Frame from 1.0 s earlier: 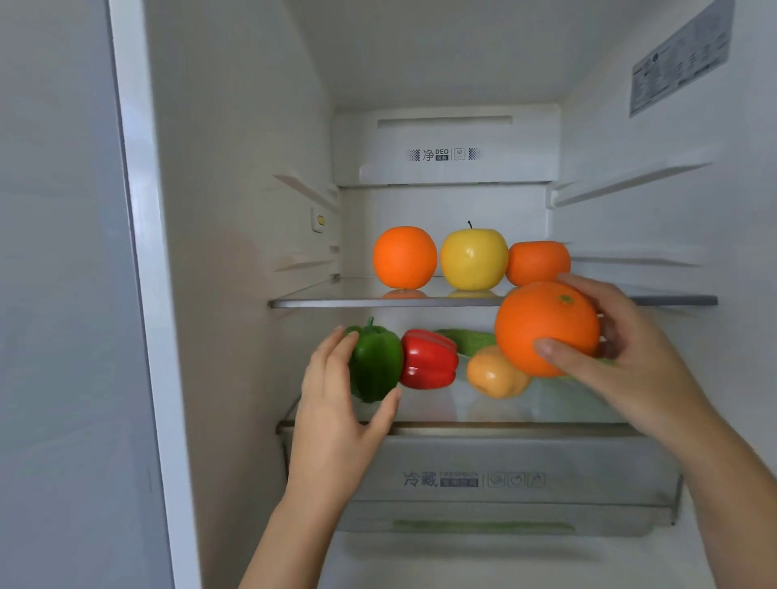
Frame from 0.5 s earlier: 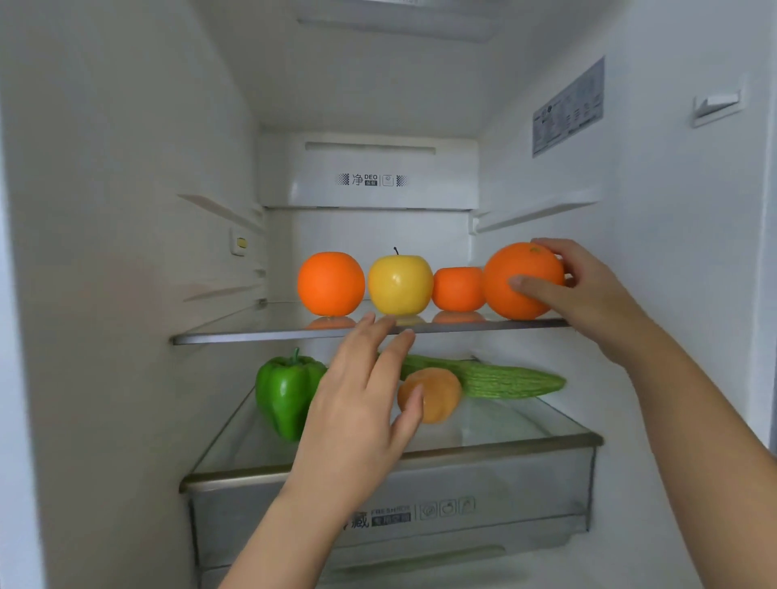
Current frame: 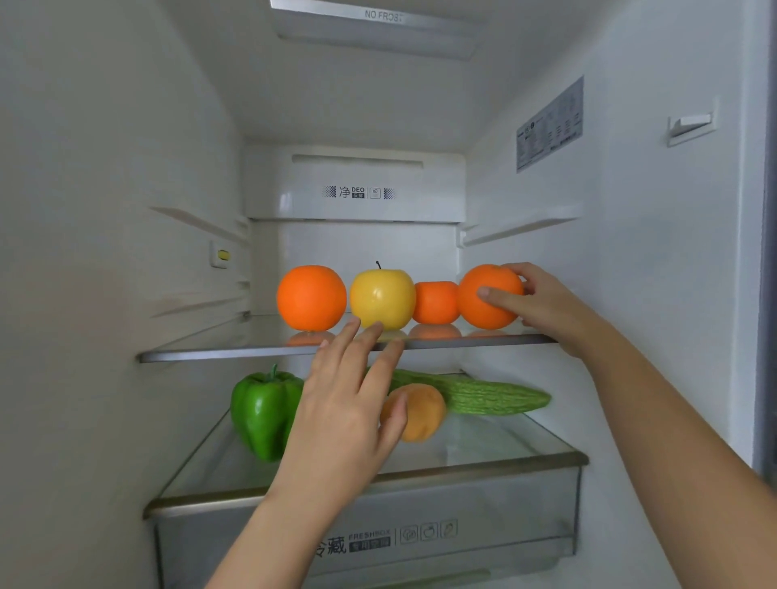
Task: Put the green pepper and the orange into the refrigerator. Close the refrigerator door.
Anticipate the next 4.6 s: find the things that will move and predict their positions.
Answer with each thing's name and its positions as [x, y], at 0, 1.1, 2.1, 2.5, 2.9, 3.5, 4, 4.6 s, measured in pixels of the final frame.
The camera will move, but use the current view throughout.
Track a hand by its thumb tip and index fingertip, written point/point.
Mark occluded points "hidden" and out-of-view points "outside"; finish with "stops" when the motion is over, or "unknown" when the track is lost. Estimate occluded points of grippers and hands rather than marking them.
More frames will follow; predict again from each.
left hand: [401, 390]/[395, 340] [378, 521]/[366, 452] unknown
right hand: [480, 286]/[495, 264] [475, 465]/[479, 415] unknown

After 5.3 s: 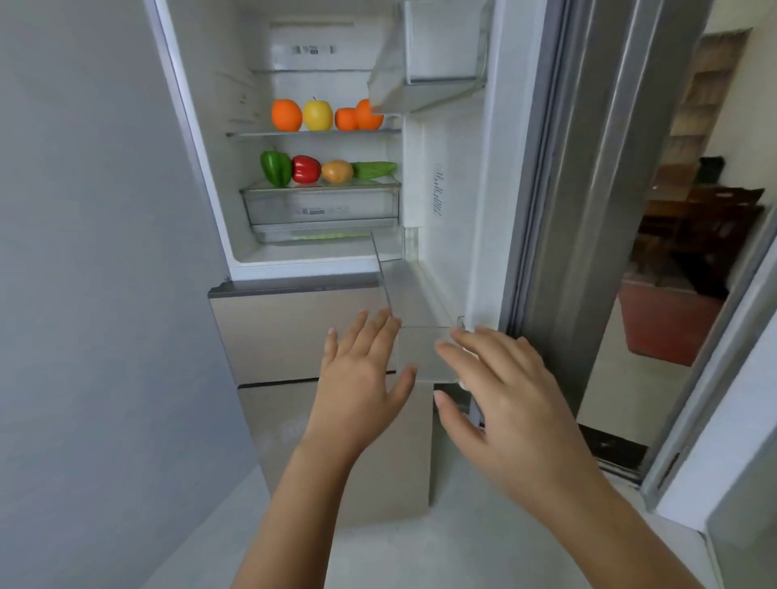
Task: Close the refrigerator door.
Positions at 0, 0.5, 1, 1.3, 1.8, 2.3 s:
upper refrigerator door: [498, 182] [415, 178] [373, 168] [351, 173] [309, 181] [344, 186]
left hand: [412, 363]/[395, 322] [258, 382]/[255, 343] [178, 359]/[174, 326] [158, 326]/[149, 307] [137, 290]/[128, 277] [150, 261]/[148, 250]
right hand: [442, 385]/[442, 348] [379, 352]/[388, 303] [240, 313]/[228, 263] [186, 283]/[171, 251] [174, 247]/[161, 222] [189, 238]/[184, 209]

